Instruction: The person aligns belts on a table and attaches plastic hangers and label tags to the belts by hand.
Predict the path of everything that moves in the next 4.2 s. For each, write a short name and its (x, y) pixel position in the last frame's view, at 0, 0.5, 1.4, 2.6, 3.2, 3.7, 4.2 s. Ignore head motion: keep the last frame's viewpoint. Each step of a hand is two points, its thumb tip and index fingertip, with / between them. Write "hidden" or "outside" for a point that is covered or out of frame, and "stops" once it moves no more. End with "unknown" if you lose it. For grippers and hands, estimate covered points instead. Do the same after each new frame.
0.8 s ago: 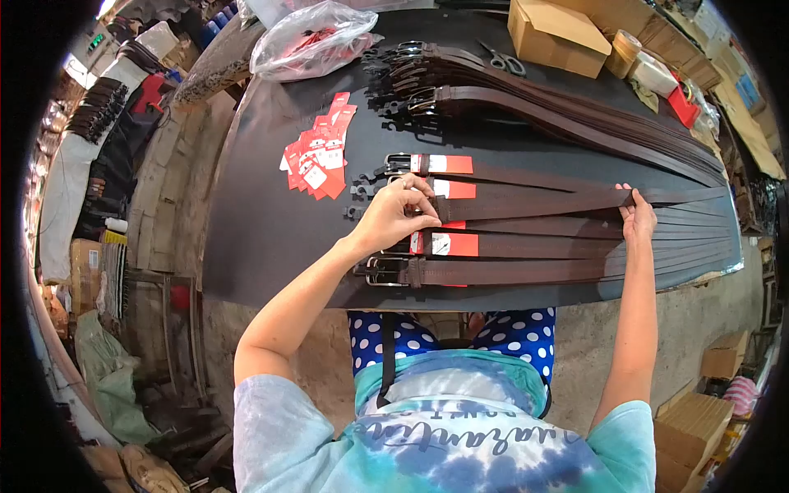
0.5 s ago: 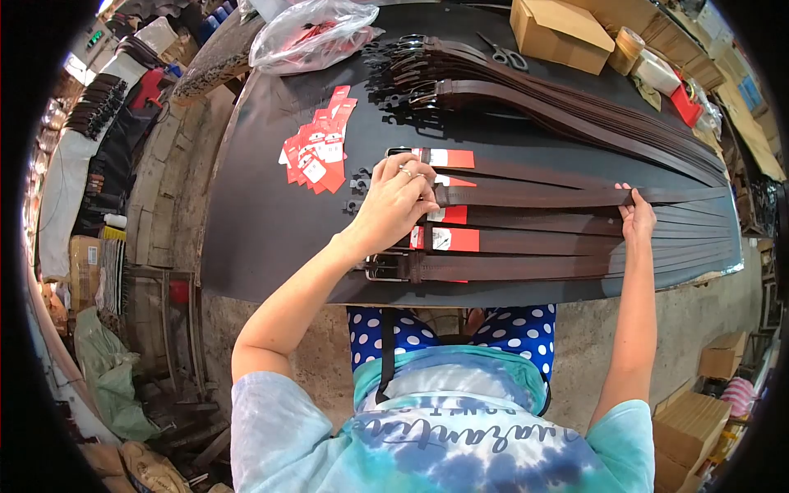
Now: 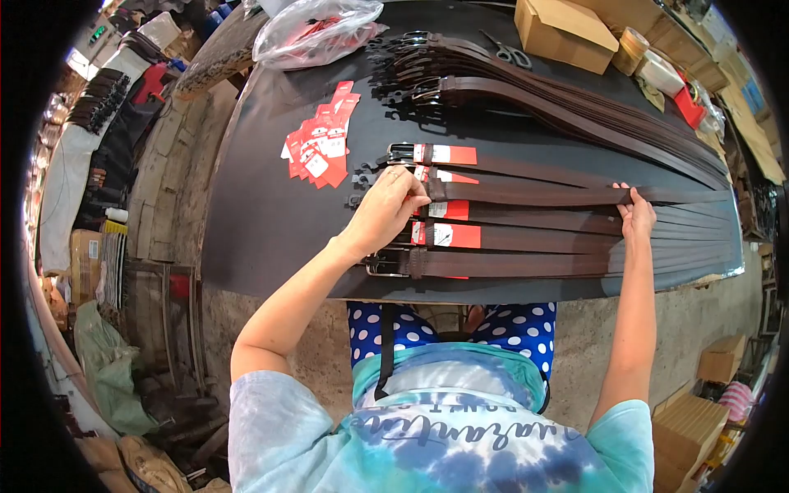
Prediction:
brown leather belt: (561, 196) (559, 197) (593, 177) (597, 165) (537, 141) (547, 129) (547, 142)
left hand: (423, 201)/(414, 195) (429, 212)/(427, 195) (425, 215)/(428, 207) (423, 205)/(428, 198) (424, 204)/(424, 194) (424, 206)/(424, 195) (382, 164)/(386, 142)
right hand: (632, 187)/(634, 190) (631, 186)/(633, 189) (641, 229)/(649, 213) (523, 59)/(533, 40) (632, 273)/(615, 280) (631, 280)/(618, 294) (631, 283)/(616, 297)

